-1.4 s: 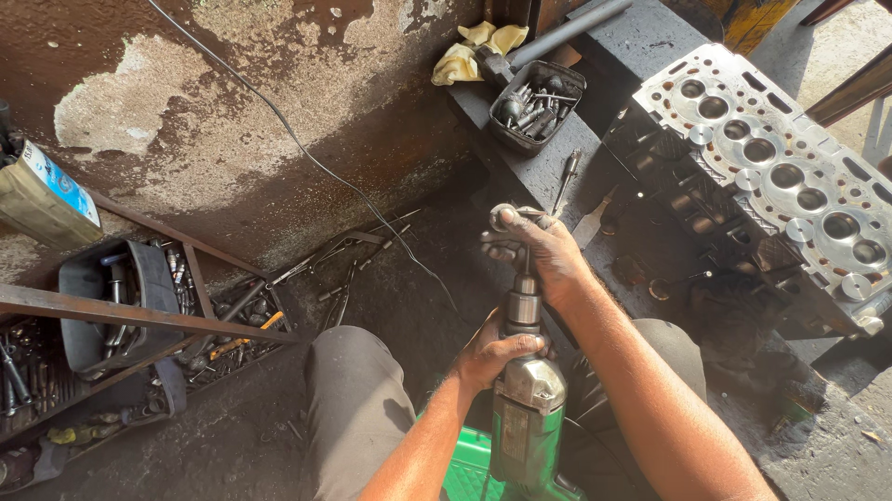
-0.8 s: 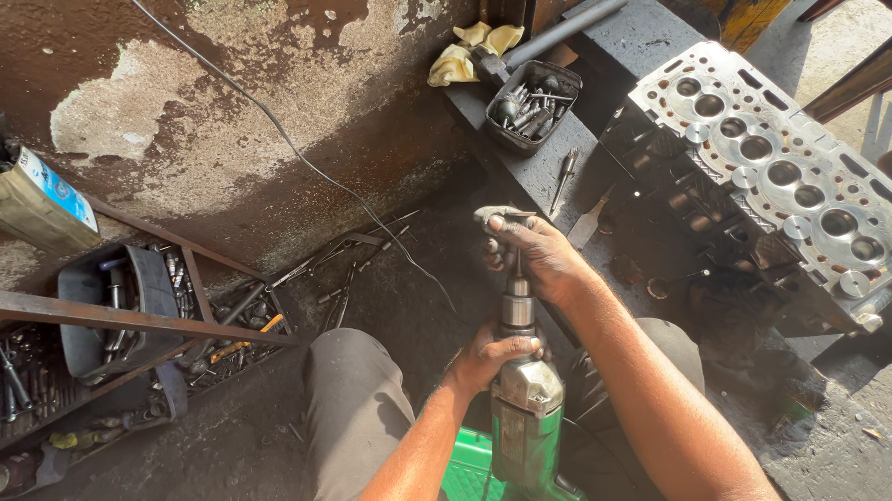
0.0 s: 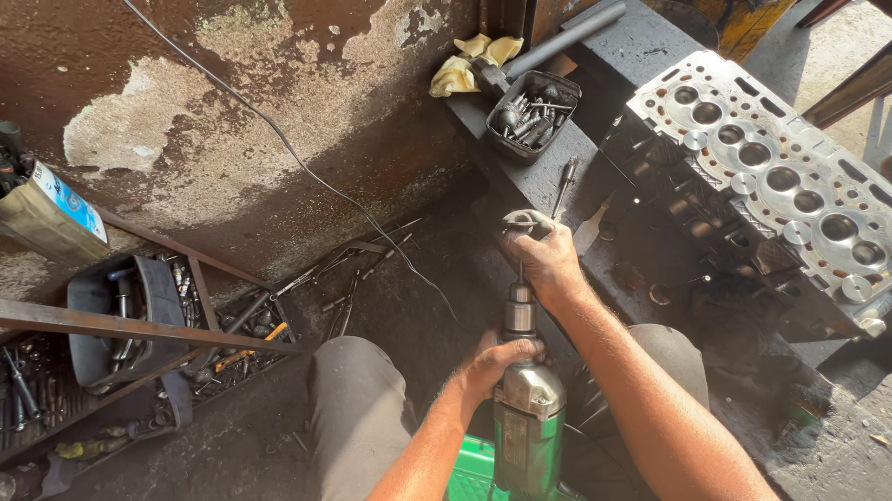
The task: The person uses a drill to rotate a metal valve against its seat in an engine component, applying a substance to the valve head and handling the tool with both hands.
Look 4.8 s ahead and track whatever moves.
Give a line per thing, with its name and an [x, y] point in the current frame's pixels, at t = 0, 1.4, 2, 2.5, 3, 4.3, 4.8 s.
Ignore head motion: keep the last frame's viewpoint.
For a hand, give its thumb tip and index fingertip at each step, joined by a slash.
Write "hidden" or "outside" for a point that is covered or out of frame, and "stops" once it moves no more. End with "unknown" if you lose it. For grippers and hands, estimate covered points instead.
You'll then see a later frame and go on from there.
small dark piece of sandpaper: [521, 221] [507, 231] stops

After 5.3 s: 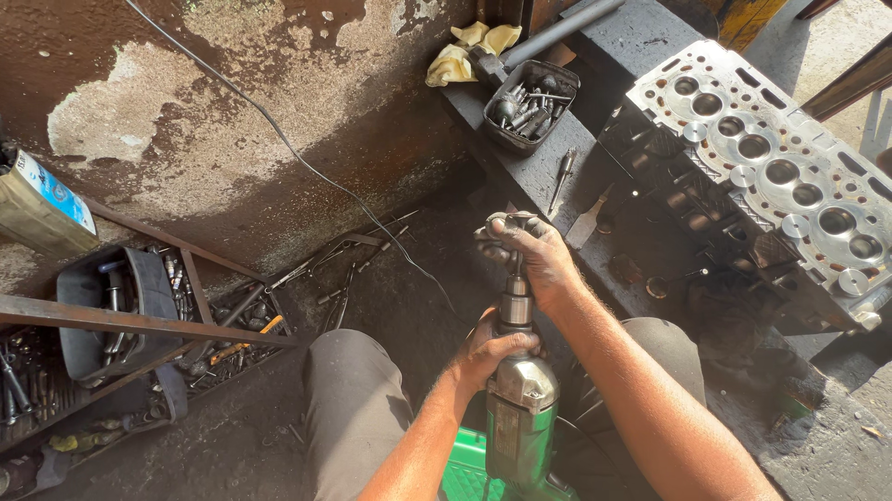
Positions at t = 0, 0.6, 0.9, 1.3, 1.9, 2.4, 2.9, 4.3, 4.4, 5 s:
green and silver electric drill: [520, 408] [522, 408] [519, 409] [522, 409] [520, 409] [520, 412] [515, 410] [499, 454] stops
metal engine valve: [517, 250] [519, 251] [516, 250] [517, 251] [518, 251] [514, 246] [499, 240] [461, 303] [463, 288] [469, 276]
small dark piece of sandpaper: [502, 224] [502, 223] [501, 224] [499, 223] [501, 224] [504, 230] hidden [464, 262] [476, 259] [465, 282]
left hand: [529, 342]/[532, 323] [531, 342]/[533, 323] [530, 342]/[533, 325] [530, 344]/[534, 325] [530, 346]/[532, 314] [524, 345]/[527, 327] [519, 348]/[524, 313] [514, 392]/[517, 337] [511, 389]/[512, 333] [516, 383]/[518, 339]
right hand: [499, 224]/[496, 221] [501, 220]/[497, 219] [501, 223]/[496, 219] [497, 221]/[491, 224] [500, 224]/[495, 221] [497, 247]/[493, 224] [606, 247]/[638, 218] [458, 289]/[447, 243] [470, 281]/[466, 241] [455, 279]/[454, 278]

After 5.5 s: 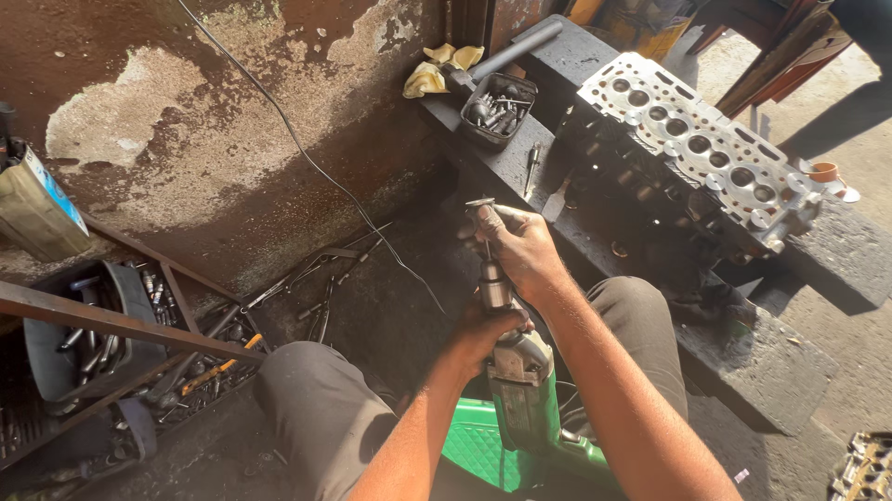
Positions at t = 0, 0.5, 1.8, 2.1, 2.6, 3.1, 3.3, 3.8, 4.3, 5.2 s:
green and silver electric drill: [521, 380] [514, 377] [512, 377] [513, 380] [501, 369] [513, 378] [513, 379] [517, 381] [535, 389] [547, 394]
metal engine valve: [484, 225] [484, 233] [488, 229] [488, 232] [473, 205] [490, 218] [489, 220] [489, 226] [525, 239] [556, 263]
small dark piece of sandpaper: [479, 224] [481, 224] [496, 208] [493, 210] [512, 209] [503, 201] [500, 203] [501, 206] [509, 201] [544, 227]
left hand: [523, 317]/[515, 297] [517, 316]/[508, 298] [516, 309]/[500, 289] [517, 308]/[500, 291] [510, 299]/[492, 276] [522, 308]/[503, 283] [522, 308]/[504, 285] [524, 312]/[506, 287] [554, 334]/[533, 294] [573, 352]/[546, 298]
right hand: [480, 210]/[467, 219] [481, 215]/[472, 229] [485, 212]/[487, 202] [479, 213]/[491, 207] [509, 225]/[500, 219] [495, 209]/[486, 189] [492, 210]/[487, 192] [487, 213]/[484, 199] [514, 206]/[528, 219] [541, 247]/[544, 253]

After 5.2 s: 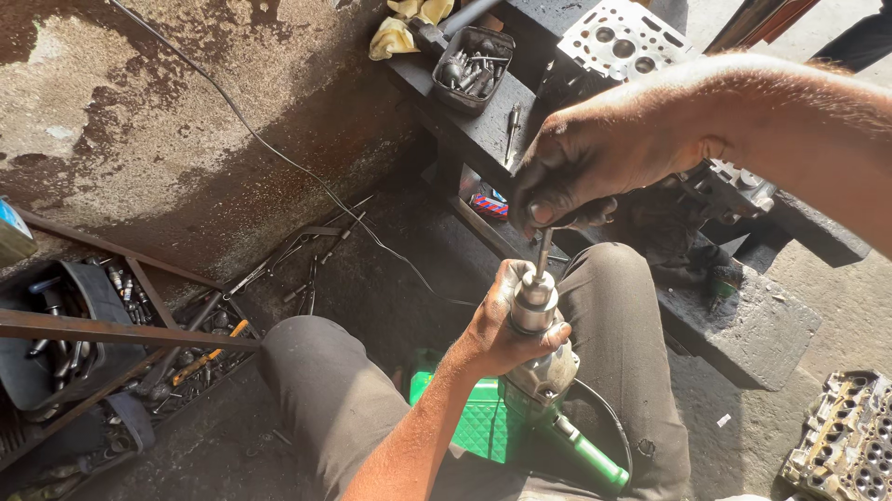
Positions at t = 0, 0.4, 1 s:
right hand: [528, 228]/[533, 231] [509, 215]/[532, 214] [515, 210]/[550, 216]

